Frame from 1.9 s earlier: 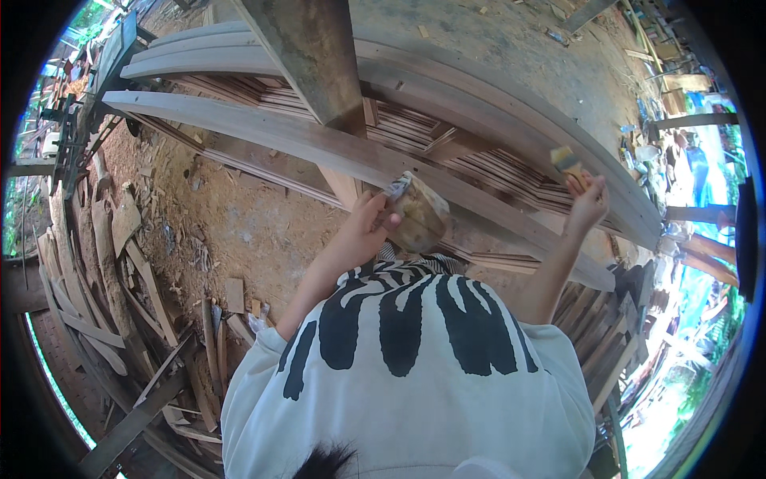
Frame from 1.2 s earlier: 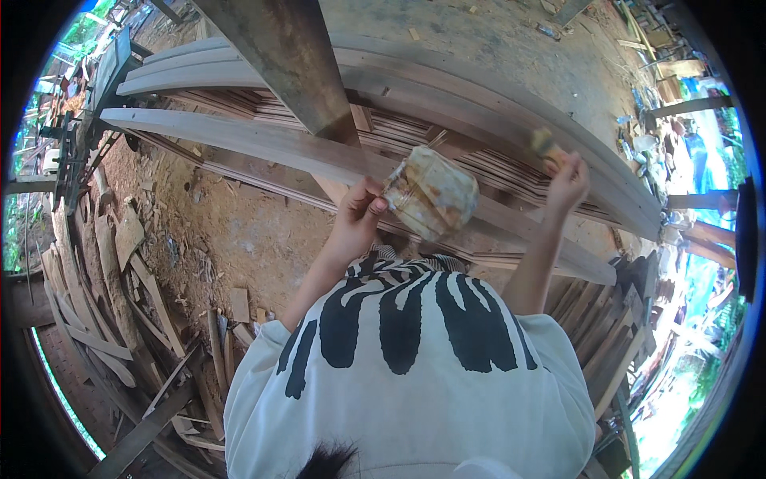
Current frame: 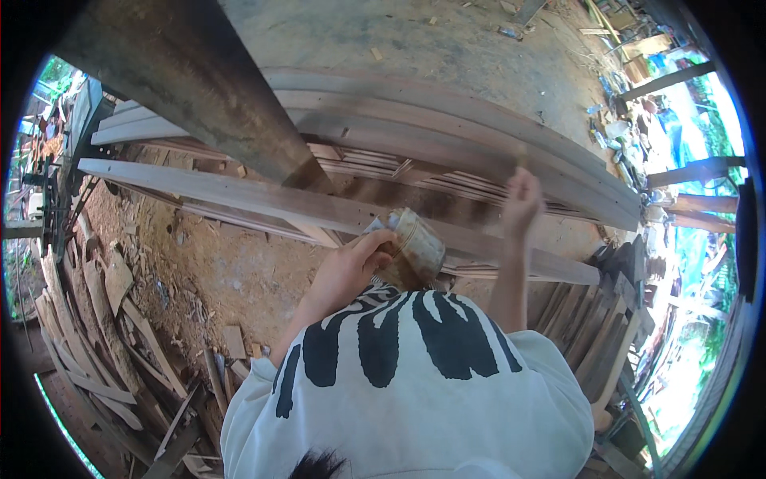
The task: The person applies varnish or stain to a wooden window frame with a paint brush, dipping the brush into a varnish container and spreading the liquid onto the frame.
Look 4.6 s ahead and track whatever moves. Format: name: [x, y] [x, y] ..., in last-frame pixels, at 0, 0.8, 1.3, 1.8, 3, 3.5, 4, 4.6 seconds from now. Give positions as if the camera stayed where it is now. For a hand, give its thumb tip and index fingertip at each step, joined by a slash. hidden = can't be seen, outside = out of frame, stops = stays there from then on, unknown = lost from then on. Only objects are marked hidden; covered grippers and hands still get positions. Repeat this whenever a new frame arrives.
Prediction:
stained plastic varnish container: [410, 248] [397, 263] [392, 258] [397, 257] [380, 225] [364, 222] [349, 223] [350, 223]
paint brush with orange handle: [521, 165] [486, 142] [464, 128] [484, 156] [485, 158] [533, 174] [434, 141] [412, 151]
left hand: [385, 259]/[390, 237] [367, 277]/[376, 265] [363, 257]/[369, 244] [374, 247]/[372, 234] [397, 265]/[390, 258] [369, 271]/[372, 263] [356, 261]/[338, 253] [357, 252]/[331, 253]
right hand: [520, 175]/[519, 172] [465, 97]/[467, 103] [500, 108]/[482, 118] [498, 142]/[490, 148] [507, 148]/[493, 154] [544, 163]/[533, 167] [461, 137]/[450, 139] [443, 153]/[434, 150]

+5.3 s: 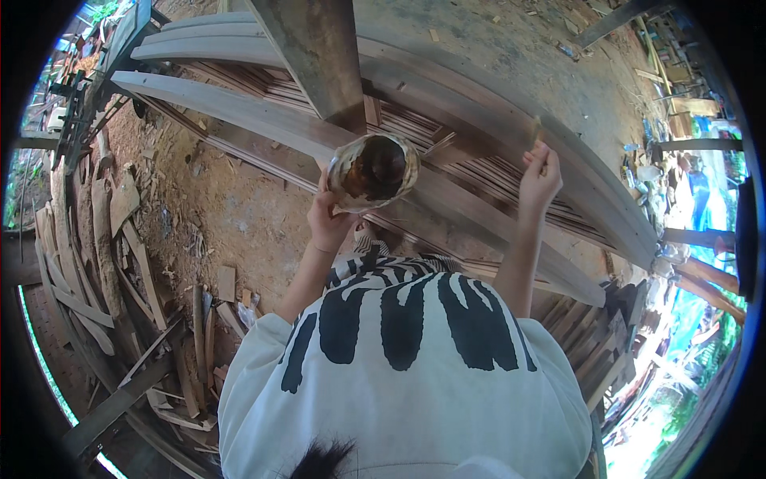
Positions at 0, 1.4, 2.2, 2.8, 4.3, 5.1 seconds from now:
stained plastic varnish container: [373, 172] [383, 263] [385, 261] [399, 257] [388, 261] [392, 265]
paint brush with orange handle: [535, 139] [481, 115] [570, 188] hidden [548, 172] [559, 183]
left hand: [371, 213]/[340, 196] [369, 294]/[376, 290] [363, 298]/[386, 275] [360, 289]/[387, 274] [368, 295]/[389, 268] [367, 294]/[388, 271]
right hand: [545, 148]/[537, 144] [501, 114]/[492, 126] [591, 182]/[573, 185] [553, 157]/[543, 162] [584, 180]/[568, 177] [584, 185]/[568, 183]

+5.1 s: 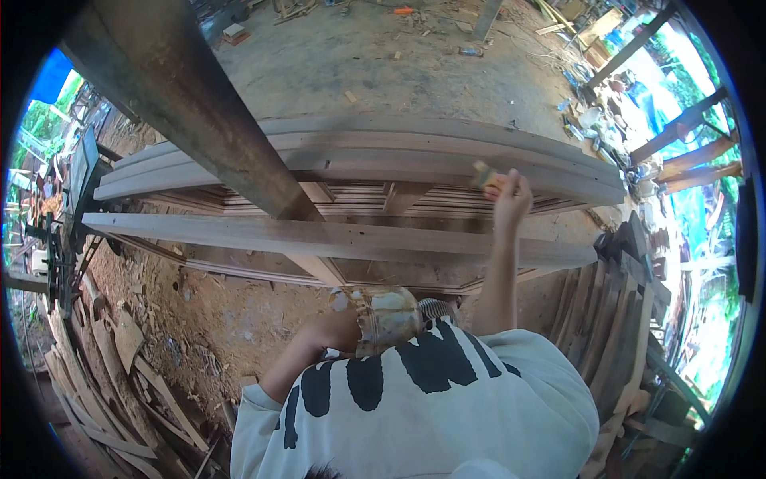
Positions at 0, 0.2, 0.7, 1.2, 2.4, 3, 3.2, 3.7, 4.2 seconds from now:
stained plastic varnish container: [378, 319] [381, 318] [378, 314] [376, 310] [377, 308] [387, 311] [391, 311] [401, 310] [406, 306]
paint brush with orange handle: [493, 182] [462, 179] [378, 174] hidden hidden [481, 147] [447, 146] [477, 147] [504, 149]
left hand: [366, 350]/[378, 325] [371, 349]/[380, 322] [382, 339]/[375, 326] [371, 340]/[363, 329] [379, 343]/[389, 310] [383, 342]/[392, 313] unknown
right hand: [515, 171]/[501, 177] [550, 183]/[543, 190] [403, 154]/[393, 163] [511, 131]/[511, 138] [487, 122]/[488, 129] [492, 124]/[483, 133] [469, 123]/[460, 130] [486, 134]/[486, 139] [520, 130]/[511, 136]

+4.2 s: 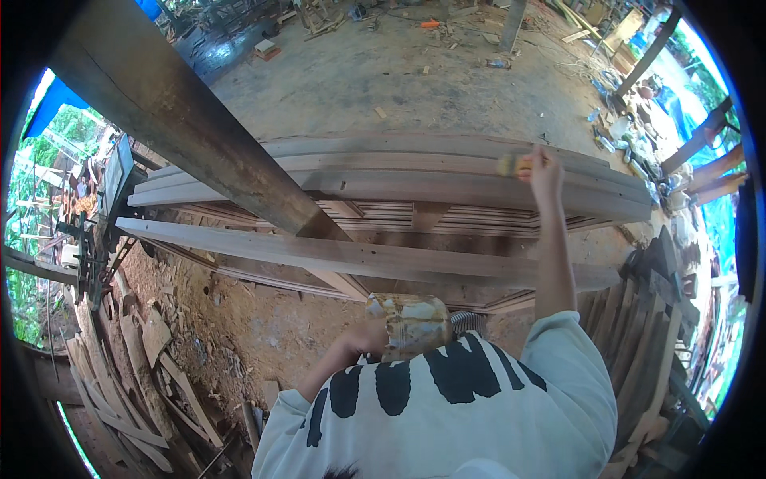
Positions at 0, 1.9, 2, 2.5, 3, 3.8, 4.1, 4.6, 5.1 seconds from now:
stained plastic varnish container: [410, 323] hidden hidden hidden [413, 318] [422, 316] [431, 318] [476, 309] [481, 311]
paint brush with orange handle: [519, 166] [517, 166] [537, 168] [437, 161] [499, 170] [530, 198] [513, 202] [566, 215] [595, 219]
right hand: [534, 145]/[526, 153] [535, 150]/[526, 155] [553, 152]/[544, 158] [453, 142]/[446, 151] [513, 154]/[505, 163] [540, 198]/[530, 202] [525, 210]/[519, 210] [574, 226]/[568, 221] [603, 228]/[596, 226]

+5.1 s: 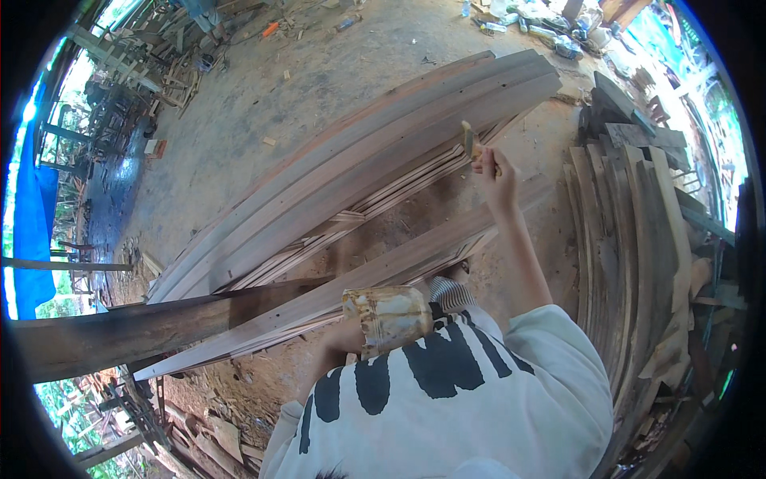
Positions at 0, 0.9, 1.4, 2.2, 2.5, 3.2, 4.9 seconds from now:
stained plastic varnish container: [388, 319] [418, 306] [433, 297] [450, 289] [446, 290] hidden [394, 309]
paint brush with orange handle: [473, 145] [532, 101] [536, 91] [536, 90] [548, 92] [530, 45] [350, 152]
left hand: [383, 347]/[397, 321] [418, 333]/[423, 306] [434, 317]/[434, 299] [451, 317]/[452, 297] [447, 314]/[449, 292] unknown
right hand: [487, 149]/[480, 150] [539, 93]/[534, 99] [547, 82]/[539, 86] [542, 84]/[536, 90] [551, 82]/[551, 81] [526, 28]/[526, 36] [348, 142]/[356, 143]

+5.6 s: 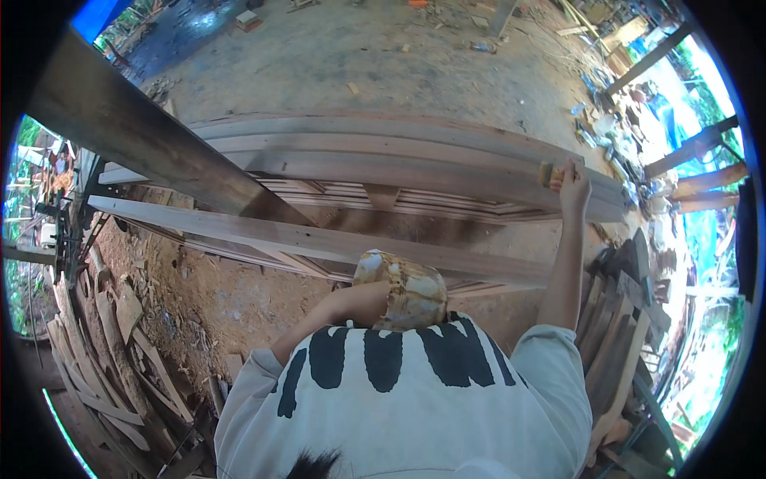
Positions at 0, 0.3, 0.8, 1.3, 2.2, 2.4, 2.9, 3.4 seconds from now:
stained plastic varnish container: [403, 291] [394, 288] [364, 291] [285, 250] [208, 218] [261, 225] [271, 217] [258, 246]
paint brush with orange handle: [555, 177] [466, 169] [496, 187] [346, 193] [419, 218] [398, 209] [308, 230] [302, 239]
left hand: [392, 323]/[404, 304] [390, 322]/[406, 303] [364, 309]/[374, 293] [296, 289]/[297, 277] [197, 266]/[193, 244] [264, 271]/[264, 263] [278, 275]/[276, 262] [226, 286]/[242, 200]
right hand: [569, 157]/[561, 171] [463, 160]/[467, 168] [515, 170]/[506, 178] [355, 187]/[355, 195] [445, 214]/[432, 223] [427, 208]/[414, 218] [297, 233]/[295, 199] [280, 239]/[288, 207]

